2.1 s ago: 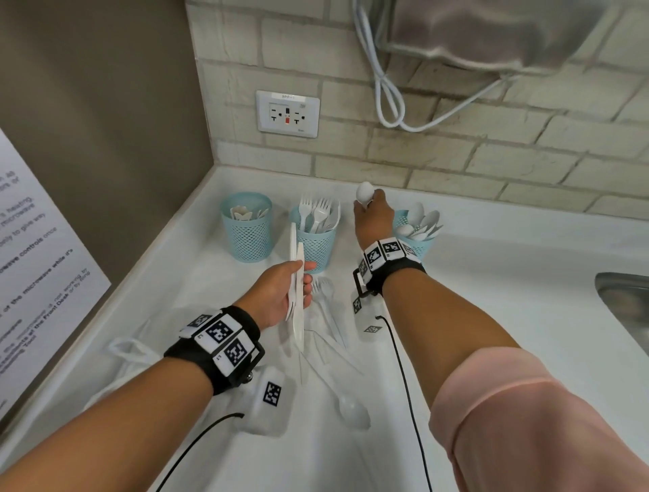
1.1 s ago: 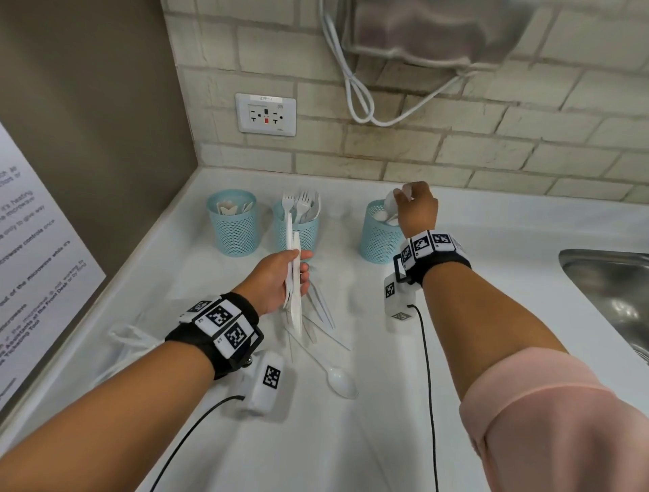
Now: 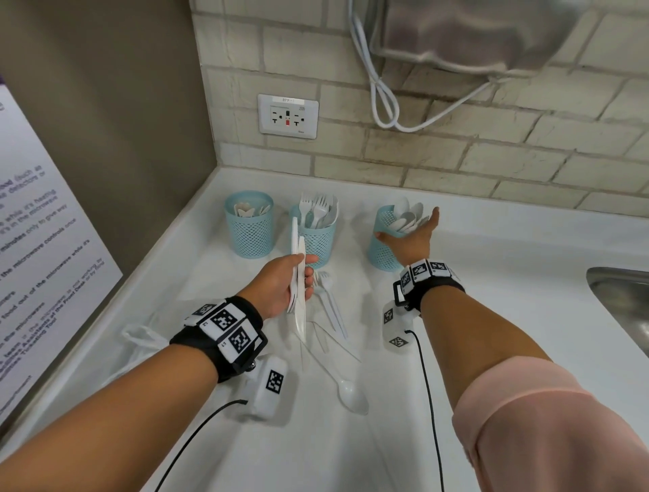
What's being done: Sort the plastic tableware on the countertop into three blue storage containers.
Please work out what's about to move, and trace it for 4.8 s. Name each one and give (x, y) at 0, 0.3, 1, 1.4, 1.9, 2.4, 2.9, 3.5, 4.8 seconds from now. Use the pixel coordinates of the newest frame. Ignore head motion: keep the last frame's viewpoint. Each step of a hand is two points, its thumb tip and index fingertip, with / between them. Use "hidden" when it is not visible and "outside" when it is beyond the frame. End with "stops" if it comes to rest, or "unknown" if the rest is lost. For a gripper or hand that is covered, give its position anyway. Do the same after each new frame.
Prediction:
blue mesh container of spoons: (392, 238) (379, 242) (376, 249) stops
white plastic knife: (301, 287) (304, 290) (317, 281) (328, 257) (309, 270) (301, 171) hidden hidden hidden
white plastic fork: (294, 263) (297, 267) (301, 267) (290, 277) (251, 263) (242, 261) (243, 258) (270, 241) hidden
left hand: (302, 257)/(317, 260) (306, 261)/(321, 263) (322, 263)/(332, 262) (309, 270)/(326, 275) (278, 259)/(282, 262) (237, 240)/(260, 245) (235, 241)/(248, 238) (265, 237)/(265, 228) (293, 305)/(290, 307)
right hand: (375, 233)/(435, 210) (362, 241)/(419, 212) (337, 210)/(338, 227) (341, 218)/(343, 226) (309, 273)/(310, 277) (298, 170)/(298, 168) (260, 183)/(263, 177) (289, 249)/(292, 248) (329, 231)/(332, 238)

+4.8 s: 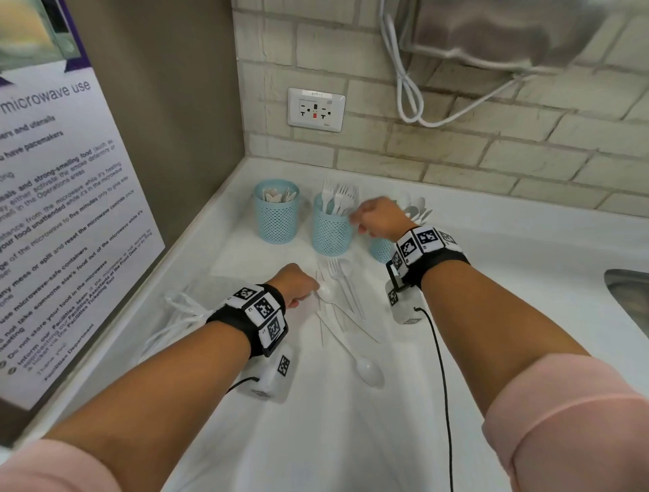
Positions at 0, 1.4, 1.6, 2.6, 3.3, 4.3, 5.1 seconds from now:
white plastic spoon: (355, 355) (355, 355) (355, 355) (355, 355) (350, 340) (360, 272) (402, 245)
white plastic spoon: (345, 312) hidden hidden (319, 275) (289, 286) (308, 300) (306, 288)
bunch of white plastic forks: (345, 285) hidden hidden (320, 276) (289, 294) (317, 298) (314, 293)
pair of white plastic knives: hidden hidden hidden (309, 276) (284, 292) (309, 298) (309, 292)
left hand: (315, 287)/(312, 288) (314, 283)/(322, 279) (319, 287)/(329, 286) (320, 262)/(324, 262) (296, 264)/(298, 272) (324, 279)/(328, 279) (318, 262)/(330, 272)
right hand: (352, 218)/(354, 225) (340, 300)/(354, 296) (340, 297)/(352, 299) (332, 285)/(330, 278) (362, 346)/(379, 328) (377, 255)/(375, 264) (407, 238)/(422, 220)

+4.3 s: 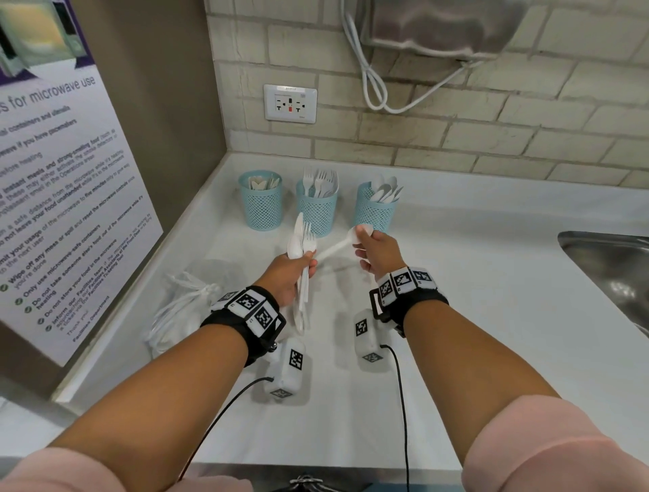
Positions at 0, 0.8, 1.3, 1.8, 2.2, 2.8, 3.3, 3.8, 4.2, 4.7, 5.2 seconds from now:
white plastic spoon: (343, 243) (378, 216) (405, 162) (378, 184) hidden hidden hidden hidden hidden hidden hidden
white plastic spoon: (298, 274) (296, 262) (304, 255) (308, 249) (308, 251) (299, 258) (301, 259) (303, 256) (303, 256) (301, 253) (295, 246)
bunch of white plastic forks: (306, 264) (304, 257) (311, 248) (318, 239) (320, 240) (312, 243) (318, 247) (321, 242) (323, 242) (325, 230) (344, 167)
pair of white plastic knives: (299, 272) (299, 265) (305, 256) (312, 247) (312, 247) (304, 250) (305, 256) (306, 254) (305, 253) (304, 247) (295, 239)
left hand: (312, 252)/(315, 254) (304, 237)/(316, 245) (311, 238)/(321, 237) (321, 229)/(329, 228) (323, 228)/(331, 228) (316, 229)/(323, 238) (317, 237)/(327, 244) (319, 231)/(330, 240) (318, 230)/(329, 240) (314, 222)/(326, 234) (300, 211)/(313, 223)
right hand: (357, 228)/(355, 237) (382, 210)/(394, 194) (428, 136)/(417, 141) (391, 171)/(386, 176) (367, 170)/(365, 165) (321, 210)/(320, 210) (334, 219)/(322, 210) (323, 217)/(323, 210) (333, 202)/(326, 210) (324, 202)/(321, 205) (362, 133)/(360, 139)

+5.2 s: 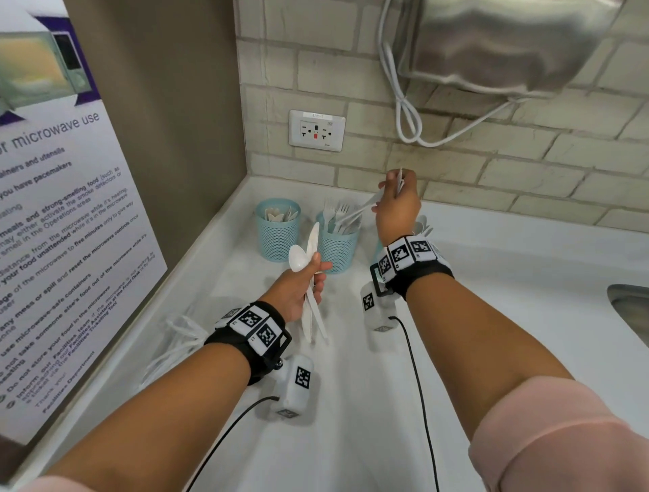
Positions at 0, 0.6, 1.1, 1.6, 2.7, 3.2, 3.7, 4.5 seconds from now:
white plastic spoon: (309, 289) (310, 289) (314, 293) (314, 296) (292, 303) (297, 297) stops
bunch of white plastic forks: (369, 205) (349, 214) hidden hidden hidden hidden hidden hidden
pair of white plastic knives: (309, 281) (310, 285) (315, 282) (319, 279) (361, 254) (346, 284) (346, 245) (333, 237)
left hand: (318, 251)/(331, 264) (314, 277)/(317, 265) (321, 273)/(330, 264) (320, 267)/(333, 268) (312, 279)/(315, 281) (309, 267)/(312, 267) (308, 261)/(323, 274) (309, 271)/(315, 276)
right hand: (392, 171)/(389, 176) (360, 197)/(357, 193) (352, 207)/(353, 200) (329, 237)/(333, 246) (366, 208)/(367, 222) (322, 269)/(327, 283) (346, 217)/(342, 223) (326, 231)/(325, 231)

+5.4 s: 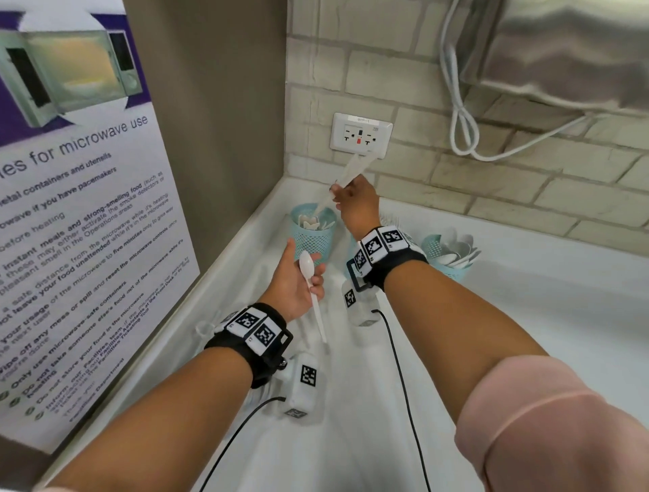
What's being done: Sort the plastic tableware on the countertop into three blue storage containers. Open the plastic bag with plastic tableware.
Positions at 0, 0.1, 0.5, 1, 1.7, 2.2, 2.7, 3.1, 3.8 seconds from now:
white plastic spoon: (313, 293) (314, 295) (316, 298) (322, 306) (383, 287) (484, 224) hidden hidden hidden
clear plastic bag of tableware: (210, 336) (210, 336) (210, 336) (210, 336) (210, 336) (210, 336) (210, 336) (210, 336) (242, 371)
left hand: (296, 238)/(319, 258) (300, 245)/(318, 259) (306, 255)/(323, 262) (307, 251)/(341, 265) (384, 285)/(397, 290) (375, 296)/(385, 296) (329, 304)/(320, 296) (285, 344)/(255, 306) (261, 345)/(248, 321)
right hand: (333, 185)/(336, 190) (328, 194)/(331, 198) (334, 199)/(330, 193) (328, 257)/(332, 259) (406, 247)/(400, 248) (520, 200)/(512, 192) (434, 255)/(446, 235) (440, 241)/(458, 212) (349, 284)/(335, 283)

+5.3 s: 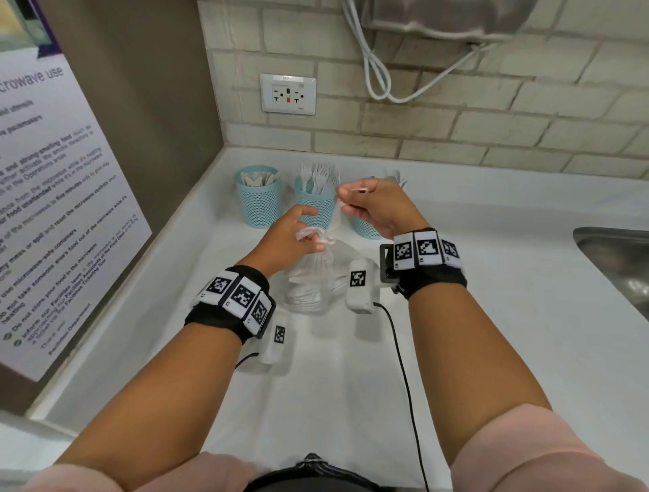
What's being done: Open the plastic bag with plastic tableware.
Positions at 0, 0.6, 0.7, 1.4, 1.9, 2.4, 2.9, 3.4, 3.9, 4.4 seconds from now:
clear plastic bag of tableware: (312, 276) (307, 275) (308, 273) (306, 270) (311, 265) (310, 263) (309, 255) (310, 260) (312, 265) (317, 270)
left hand: (325, 246)/(319, 213) (305, 238)/(299, 212) (306, 237)/(300, 212) (309, 230)/(301, 213) (299, 216)/(295, 204) (292, 205)/(290, 193) (285, 197)/(284, 180) (302, 202)/(298, 207) (316, 213)/(297, 225) (309, 218)/(300, 225)
right hand: (340, 190)/(339, 190) (330, 245)/(335, 244) (328, 243)/(333, 242) (324, 228)/(327, 229) (332, 211)/(334, 222) (313, 217)/(318, 213) (323, 205)/(324, 219) (331, 193)/(325, 201) (356, 171)/(353, 175) (313, 226)/(332, 231)

